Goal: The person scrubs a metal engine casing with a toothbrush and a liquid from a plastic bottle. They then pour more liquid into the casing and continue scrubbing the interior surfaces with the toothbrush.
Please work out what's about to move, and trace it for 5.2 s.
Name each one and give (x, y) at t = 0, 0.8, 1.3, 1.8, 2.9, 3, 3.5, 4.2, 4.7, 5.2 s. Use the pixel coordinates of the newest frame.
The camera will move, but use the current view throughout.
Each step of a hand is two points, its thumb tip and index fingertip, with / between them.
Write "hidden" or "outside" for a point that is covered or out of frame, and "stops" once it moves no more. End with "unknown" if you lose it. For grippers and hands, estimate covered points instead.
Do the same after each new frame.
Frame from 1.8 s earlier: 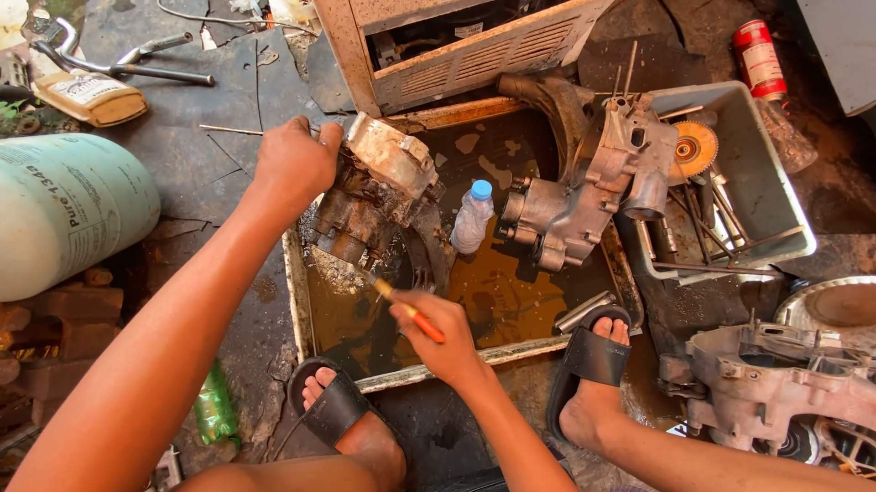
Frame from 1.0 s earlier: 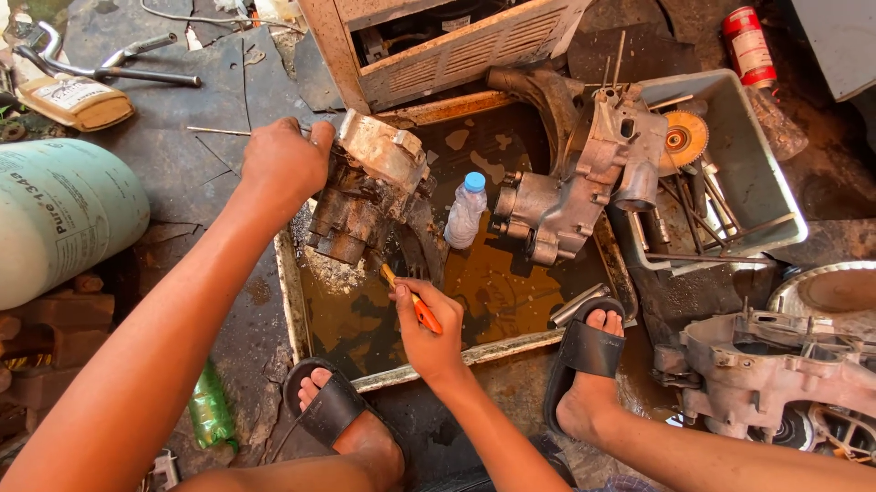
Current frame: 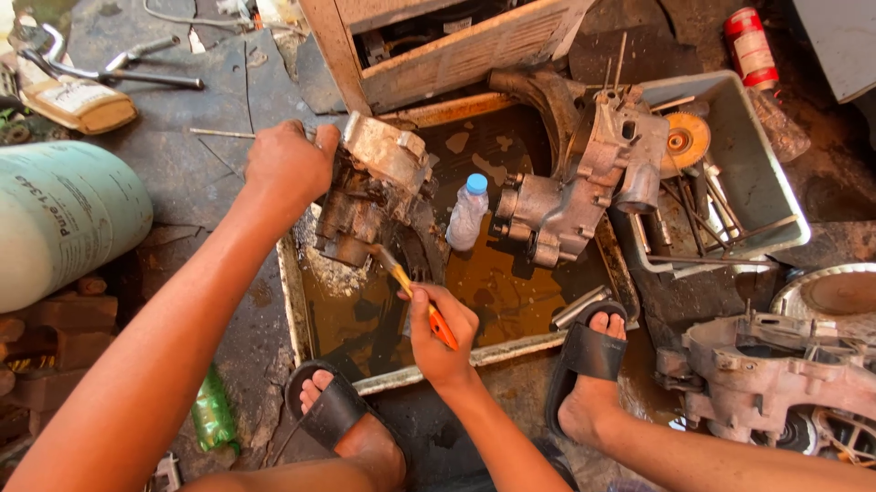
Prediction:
greasy metal engine casing: (378, 195) (379, 197) (381, 211) (383, 216) (377, 202) (379, 201) (380, 185) (381, 185) (377, 187) (374, 184)
orange-handled brush: (418, 297) (425, 255) (406, 174) (382, 160) (413, 154) (418, 142) (451, 221) (441, 217) (450, 214) (445, 209)
left hand: (322, 131)/(306, 149) (331, 132)/(315, 151) (346, 132)/(328, 146) (367, 129)/(344, 138) (342, 122)/(335, 137) (346, 119)/(335, 141) (332, 113)/(320, 132) (330, 116)/(319, 135) (327, 115)/(315, 134) (321, 113)/(310, 133)
right hand: (422, 291)/(409, 286) (416, 253)/(407, 253) (381, 177)/(381, 177) (366, 170)/(388, 174) (394, 156)/(402, 176) (400, 149)/(407, 160) (478, 240)/(463, 237) (469, 238)/(450, 233) stops

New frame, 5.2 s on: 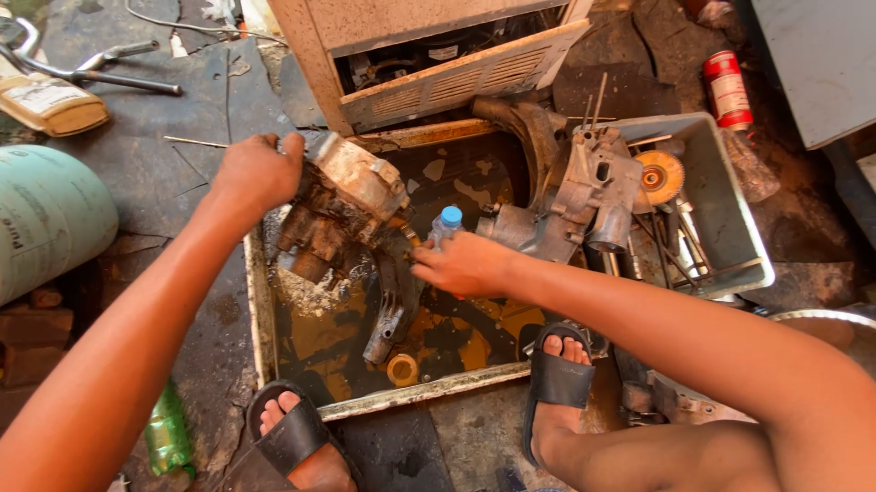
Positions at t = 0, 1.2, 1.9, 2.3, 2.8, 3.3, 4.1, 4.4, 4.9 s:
greasy metal engine casing: (345, 212) (346, 211) (334, 233) (330, 240) (302, 280) (289, 302) (287, 331) (295, 340) (295, 336)
orange-handled brush: (415, 242) (397, 307) (426, 186) (383, 185) (347, 237) (311, 373) (267, 486) outside (259, 423)
left hand: (291, 140)/(281, 157) (292, 139)/(286, 151) (283, 166)/(272, 173) (285, 170)/(275, 186) (242, 233)/(241, 267) (180, 326)/(194, 346) (159, 315)/(158, 356) (181, 316)/(180, 321) (173, 324)/(186, 328)
right hand: (434, 274)/(423, 265) (400, 311)/(402, 302) (409, 186)/(393, 172) (361, 187)/(366, 193) (341, 253)/(348, 269) (264, 415)/(298, 378) outside/(207, 423) outside/(192, 443) (177, 448)/(179, 432)

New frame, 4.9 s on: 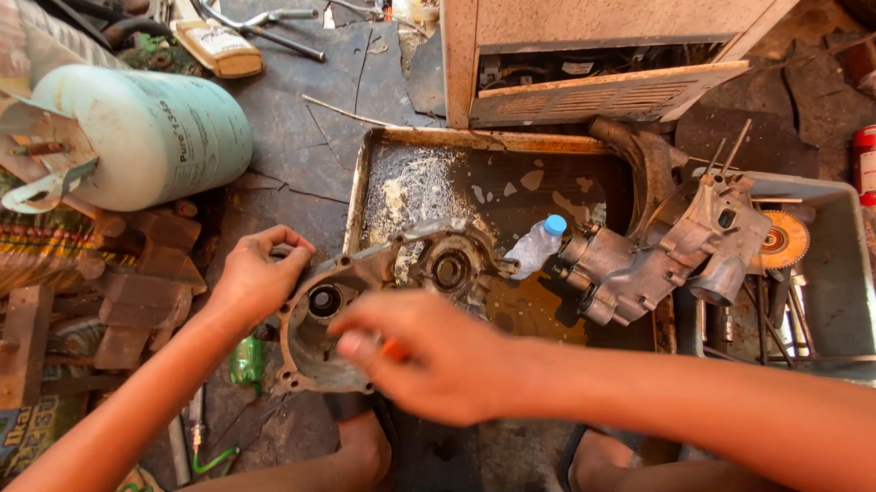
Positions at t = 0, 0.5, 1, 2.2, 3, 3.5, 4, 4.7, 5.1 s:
greasy metal engine casing: (394, 294) (388, 313) (386, 311) (389, 318) (389, 310) (392, 312) (389, 311) (385, 307) (373, 307)
orange-handled brush: (397, 350) (520, 234) (550, 258) (618, 287) (546, 262) (728, 218) (701, 204) (646, 175) (468, 213)
clear plastic bottle with blue cap: (535, 247) (535, 247) (535, 247) (535, 247) (534, 245) (675, 188) (697, 222) (573, 251) (481, 274)
left hand: (304, 253)/(311, 260) (314, 246)/(318, 246) (321, 229)/(318, 214) (331, 226)/(330, 216) (339, 217)/(331, 210) (328, 224)/(315, 222) (332, 221)/(323, 217) (349, 210)/(337, 207) (369, 201)/(359, 195)
right hand: (341, 347)/(331, 338) (519, 172)/(482, 215) (528, 255)/(519, 244) (590, 295)/(583, 277) (522, 249)/(540, 252) (709, 177)/(718, 175) (720, 240)/(750, 232) (524, 279)/(464, 224) (404, 296)/(396, 297)

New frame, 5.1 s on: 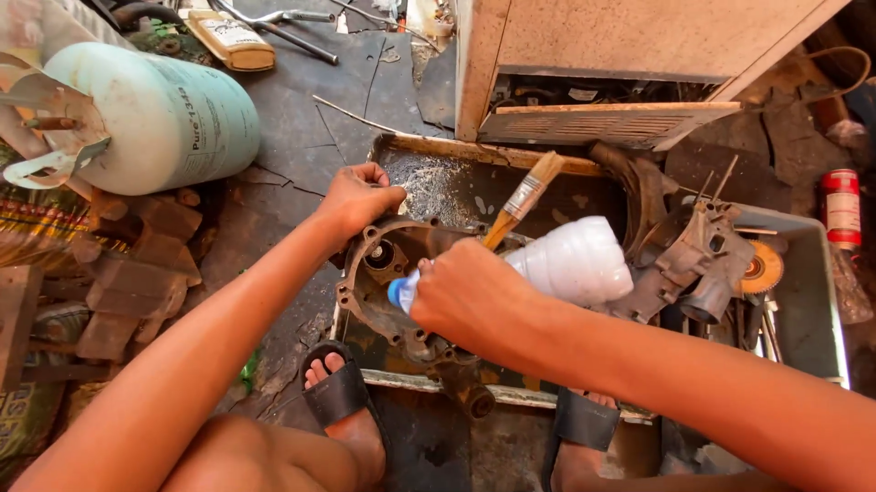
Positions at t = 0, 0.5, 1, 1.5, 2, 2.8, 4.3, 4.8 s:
greasy metal engine casing: (397, 303) (389, 290) (436, 290) (430, 293) (403, 302) (419, 292) (408, 300) (402, 290)
orange-handled brush: (509, 216) (477, 205) (541, 185) (667, 160) (499, 205) (573, 164) (547, 212) (621, 157)
clear plastic bottle with blue cap: (520, 273) (490, 259) (507, 184) (588, 132) (506, 254) (496, 214) (474, 260) (573, 181)
left hand: (399, 200)/(390, 194) (400, 198)/(390, 193) (391, 197)/(377, 193) (382, 202)/(370, 197) (392, 201)/(383, 194) (382, 197)/(369, 192) (377, 200)/(368, 193) (343, 216)/(336, 211)
right hand: (444, 291)/(434, 292) (414, 276)/(411, 281) (489, 204)/(495, 179) (572, 157)/(629, 183) (438, 267)/(429, 263) (479, 238)/(430, 193) (462, 283)/(454, 259) (580, 175)/(591, 163)

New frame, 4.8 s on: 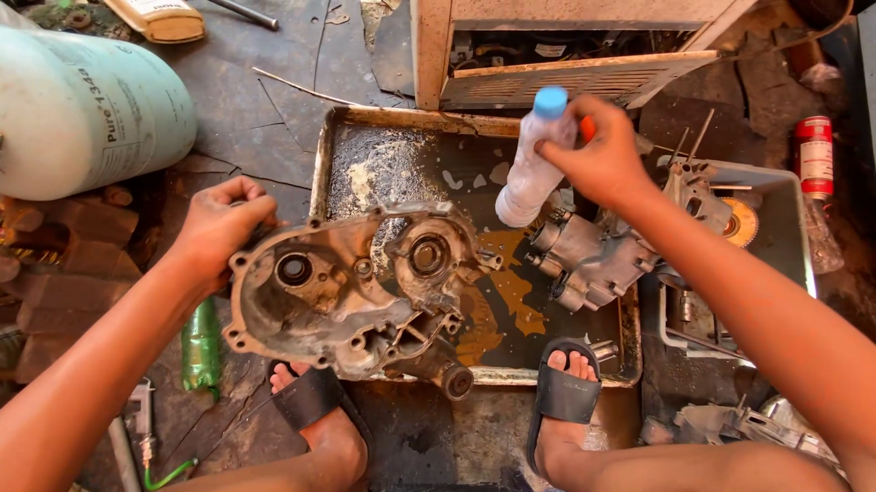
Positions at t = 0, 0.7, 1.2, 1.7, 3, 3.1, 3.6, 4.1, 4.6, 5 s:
greasy metal engine casing: (356, 291) (353, 296) (384, 283) (385, 277) (387, 308) (387, 307) (389, 302) (395, 302) (390, 300) (397, 298)
orange-handled brush: (587, 128) (569, 146) (410, 347) (371, 297) (349, 323) (351, 319) hidden hidden hidden (344, 305)
clear plastic bottle with blue cap: (537, 159) (520, 188) stops
left hand: (279, 213)/(271, 208) (267, 226)/(258, 221) (303, 206)/(292, 203) (311, 204)/(298, 199) (328, 215)/(323, 210) (326, 215)/(320, 210) (330, 210)/(305, 197) (340, 206)/(313, 196) (336, 205)/(317, 195) (348, 200)/(326, 190)
right hand: (544, 151)/(555, 137) (564, 172)/(571, 177) (403, 366)/(387, 344) (365, 314)/(372, 309) (345, 333)/(348, 330) (362, 330)/(363, 322) (363, 335)/(364, 318) (363, 327)/(357, 314) (373, 315)/(359, 300) (351, 327)/(361, 313)

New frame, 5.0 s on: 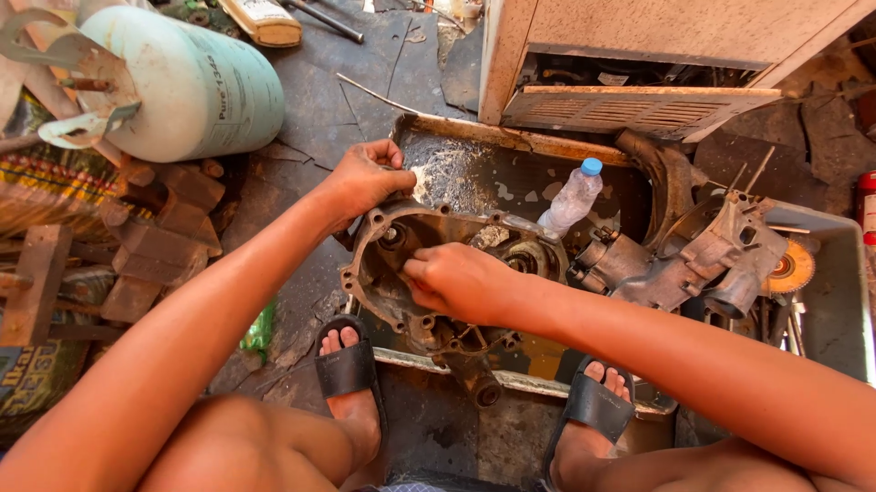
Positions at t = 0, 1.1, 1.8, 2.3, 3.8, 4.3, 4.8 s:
greasy metal engine casing: (449, 279) (441, 272) (440, 271) (439, 275) (433, 265) stops
orange-handled brush: (407, 272) (414, 252) (406, 275) (414, 242) (432, 249) (457, 242) (436, 262)
left hand: (417, 185)/(399, 175) (414, 175)/(395, 163) (411, 175)/(394, 163) (404, 175)/(386, 164) (399, 178)/(379, 168) (397, 178)/(375, 169) (403, 175)/(382, 165)
right hand: (411, 292)/(420, 282) (401, 254)/(393, 253) (401, 279)/(402, 280) (408, 238)/(397, 233) (432, 290)/(424, 273) (463, 286)/(450, 271) (445, 295)/(437, 277)

